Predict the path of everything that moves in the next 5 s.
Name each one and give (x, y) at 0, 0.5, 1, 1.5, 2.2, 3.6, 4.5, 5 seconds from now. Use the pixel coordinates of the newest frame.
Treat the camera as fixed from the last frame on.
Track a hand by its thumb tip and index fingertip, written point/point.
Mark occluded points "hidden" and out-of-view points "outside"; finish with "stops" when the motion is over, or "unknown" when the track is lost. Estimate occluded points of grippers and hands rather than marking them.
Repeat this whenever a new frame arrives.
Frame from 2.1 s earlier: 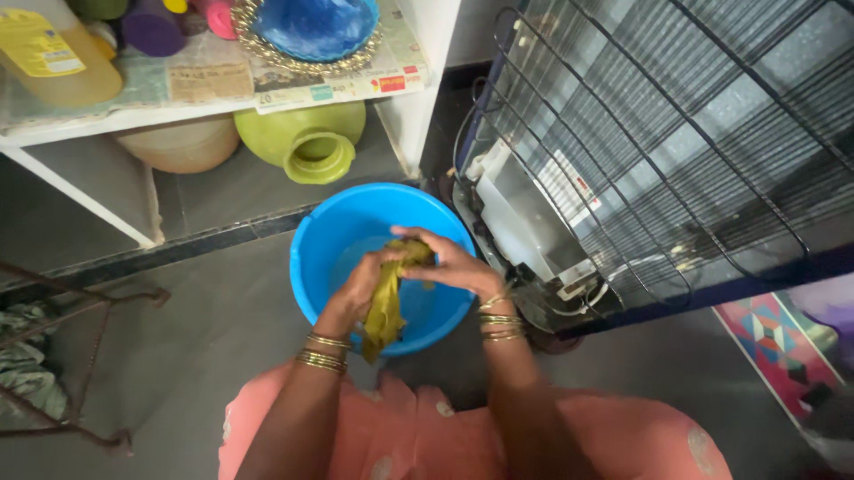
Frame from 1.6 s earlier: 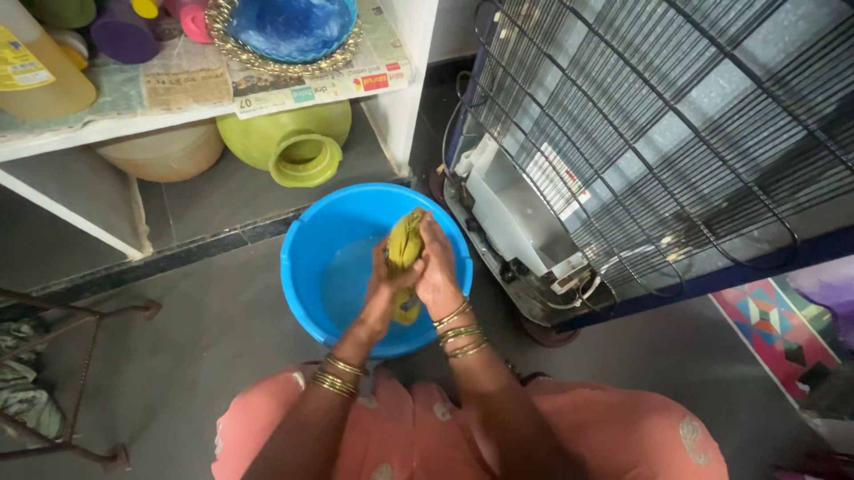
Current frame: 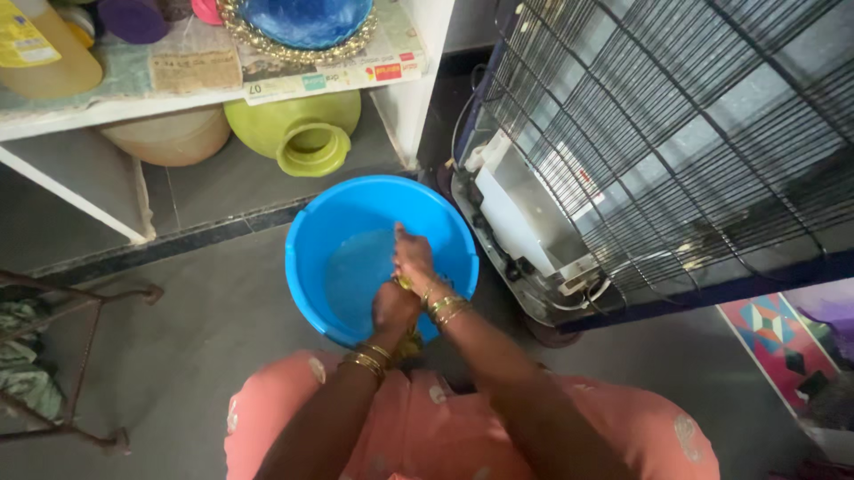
yellow cloth: (404, 293) (419, 303) (404, 290) (408, 287) (411, 247) (391, 248) (486, 276) (484, 273)
left hand: (419, 294)/(409, 297) (434, 281)/(431, 287) (425, 286)/(420, 288) (420, 295)/(404, 287) (390, 232)/(392, 214) (368, 203)/(369, 186) (472, 274)/(466, 265) (471, 269)/(455, 222)
right hand: (397, 223)/(397, 249) (417, 231)/(396, 203) (377, 232)/(370, 255) (415, 230)/(402, 242) (473, 252)/(478, 243) (455, 240)/(443, 218) (503, 244)/(505, 212) (496, 274)/(502, 274)

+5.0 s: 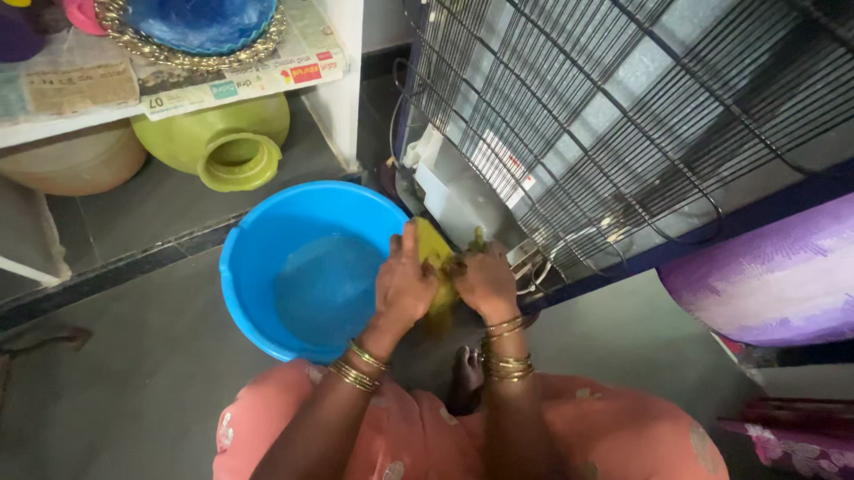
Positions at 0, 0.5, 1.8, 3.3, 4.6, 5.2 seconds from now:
yellow cloth: (440, 271) (446, 274) (457, 218) (453, 213) (485, 266) (480, 250)
left hand: (427, 268)/(406, 223) (444, 303)/(458, 275) (472, 249)/(451, 231) (474, 262)/(450, 238) (491, 295)/(480, 272) (489, 276)/(484, 260)
right hand: (452, 270)/(459, 269) (442, 276)/(431, 256) (446, 175)/(447, 187) (436, 174)/(442, 186) (477, 211)/(482, 222) (459, 194)/(458, 180)

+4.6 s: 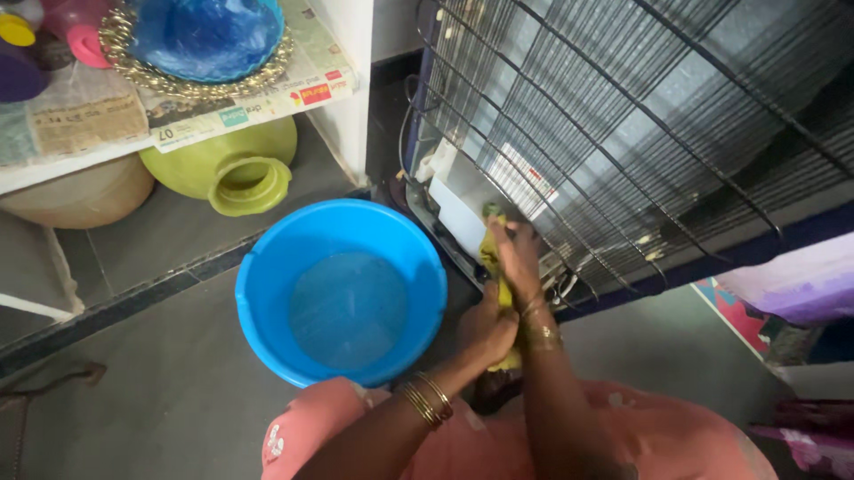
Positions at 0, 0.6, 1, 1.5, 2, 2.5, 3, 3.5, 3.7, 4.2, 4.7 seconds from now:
yellow cloth: (502, 283) (496, 265) (489, 255) (493, 274) (486, 263) (481, 255) (488, 270) (495, 269) (494, 274) (508, 342) (504, 299)
left hand: (510, 313)/(497, 289) (507, 293)/(500, 276) (496, 275)/(493, 265) (493, 287)/(486, 274) (495, 294)/(494, 282) (483, 285)/(466, 266) (488, 290)/(482, 278) (497, 301)/(495, 287) (500, 301)/(496, 287) (511, 321)/(510, 293) (519, 316)/(511, 295)
right hand: (492, 227)/(497, 236) (472, 209)/(469, 194) (461, 179)/(449, 181) (445, 192)/(458, 206) (460, 193)/(470, 189) (432, 178)/(434, 175) (453, 195)/(469, 192) (459, 181)/(462, 191) (458, 186)/(468, 199) (491, 206)/(493, 226) (462, 201)/(482, 210)

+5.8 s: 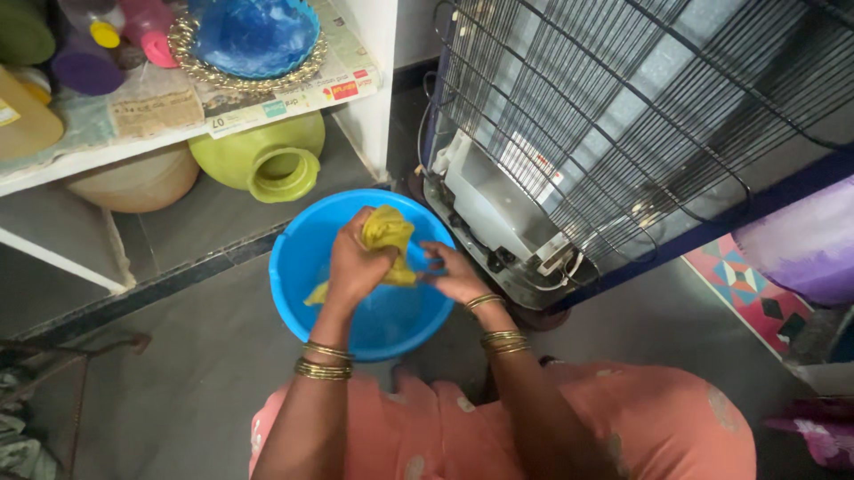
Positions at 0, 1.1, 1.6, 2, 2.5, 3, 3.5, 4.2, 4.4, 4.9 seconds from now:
yellow cloth: (384, 247) (415, 262) (407, 315) (402, 319) (399, 249) (376, 261) (399, 270) (417, 299) (418, 294) (390, 291)
left hand: (393, 248)/(393, 226) (420, 319)/(398, 310) (408, 294)/(393, 276) (398, 280)/(397, 260) (369, 257)/(434, 297) (338, 239)/(369, 230) (393, 257)/(407, 258) (428, 307)/(439, 312) (428, 309)/(432, 313) (410, 304)/(382, 280)
right hand: (423, 274)/(422, 244) (428, 236)/(408, 243) (432, 255)/(415, 227) (404, 274)/(395, 254) (404, 229)/(397, 221) (401, 233)/(390, 235) (403, 242)/(394, 237) (421, 251)/(387, 225) (435, 262)/(375, 246) (392, 245)/(387, 246)

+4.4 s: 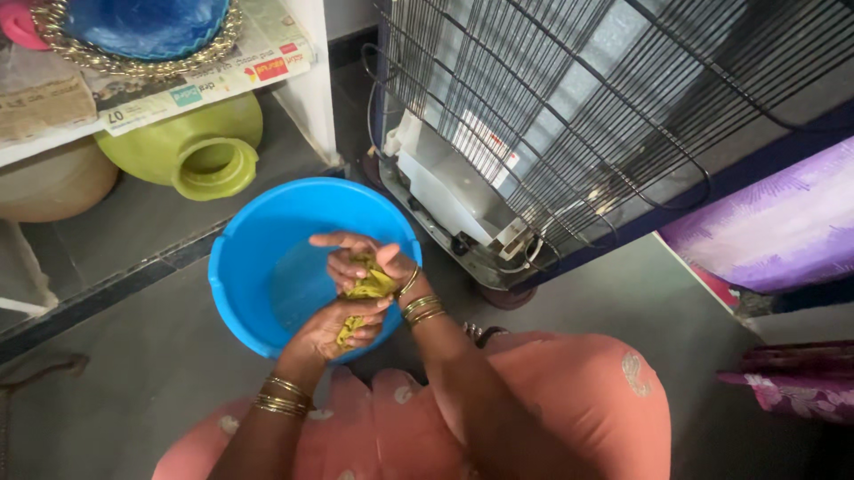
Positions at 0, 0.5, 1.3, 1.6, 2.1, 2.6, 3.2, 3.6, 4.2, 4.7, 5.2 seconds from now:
yellow cloth: (366, 291) (342, 286) (352, 259) (342, 248) (356, 255) (350, 281) (330, 257) (354, 246) (409, 269) (451, 283) (438, 280)
left hand: (380, 304)/(385, 307) (364, 298)/(332, 275) (374, 303)/(364, 306) (371, 276)/(336, 252) (364, 284)/(336, 265) (363, 280)/(339, 254) (309, 209)/(309, 220) (351, 227)/(345, 228) (395, 247)/(410, 235) (456, 272)/(459, 273) (448, 272)/(444, 275)
right hand: (378, 257)/(313, 245) (341, 236)/(335, 238) (330, 256)/(308, 230) (316, 238)/(317, 220) (342, 236)/(348, 241) (361, 241)/(359, 249) (327, 262)/(333, 227) (378, 207)/(378, 221) (431, 226)/(455, 204) (491, 265)/(510, 254) (448, 281)/(456, 274)

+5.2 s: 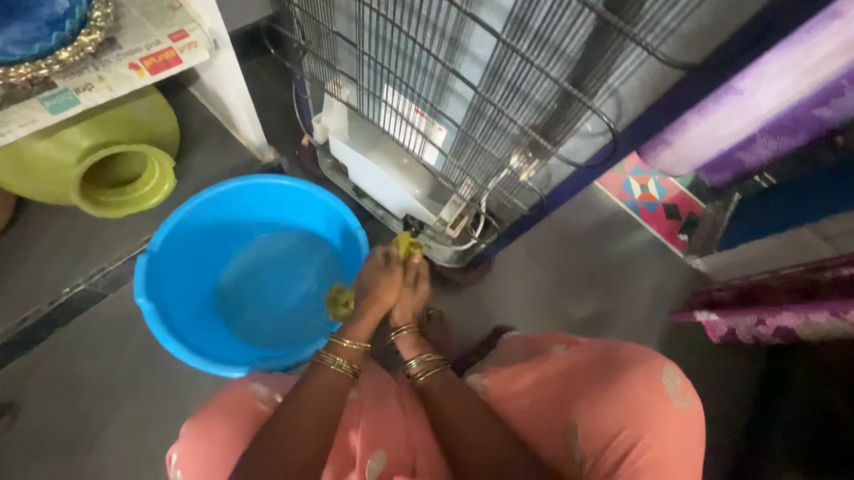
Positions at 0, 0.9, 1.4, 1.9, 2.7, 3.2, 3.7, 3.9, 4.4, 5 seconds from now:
yellow cloth: (394, 263) (493, 240) (428, 286) (371, 266) (334, 247) (339, 204) (339, 196) (341, 200) (340, 200) (335, 252)
blue plastic basin: (251, 276) (253, 272) (161, 344) (101, 385) (81, 376) stops
left hand: (402, 253)/(400, 257) (197, 339)/(176, 345) (99, 433)/(75, 453) outside (251, 294)/(208, 254) (246, 291)/(222, 262) (248, 291)/(219, 262) (248, 294)/(219, 264) (251, 296)/(218, 265) (319, 266)/(313, 244)
right hand: (404, 263)/(413, 254) (512, 225)/(518, 212) (484, 272)/(497, 269) (392, 257)/(400, 234) (336, 201)/(342, 192) (321, 215)/(319, 161) (308, 181)/(315, 147) (316, 178)/(320, 151) (336, 192)/(331, 174) (360, 238)/(352, 232)

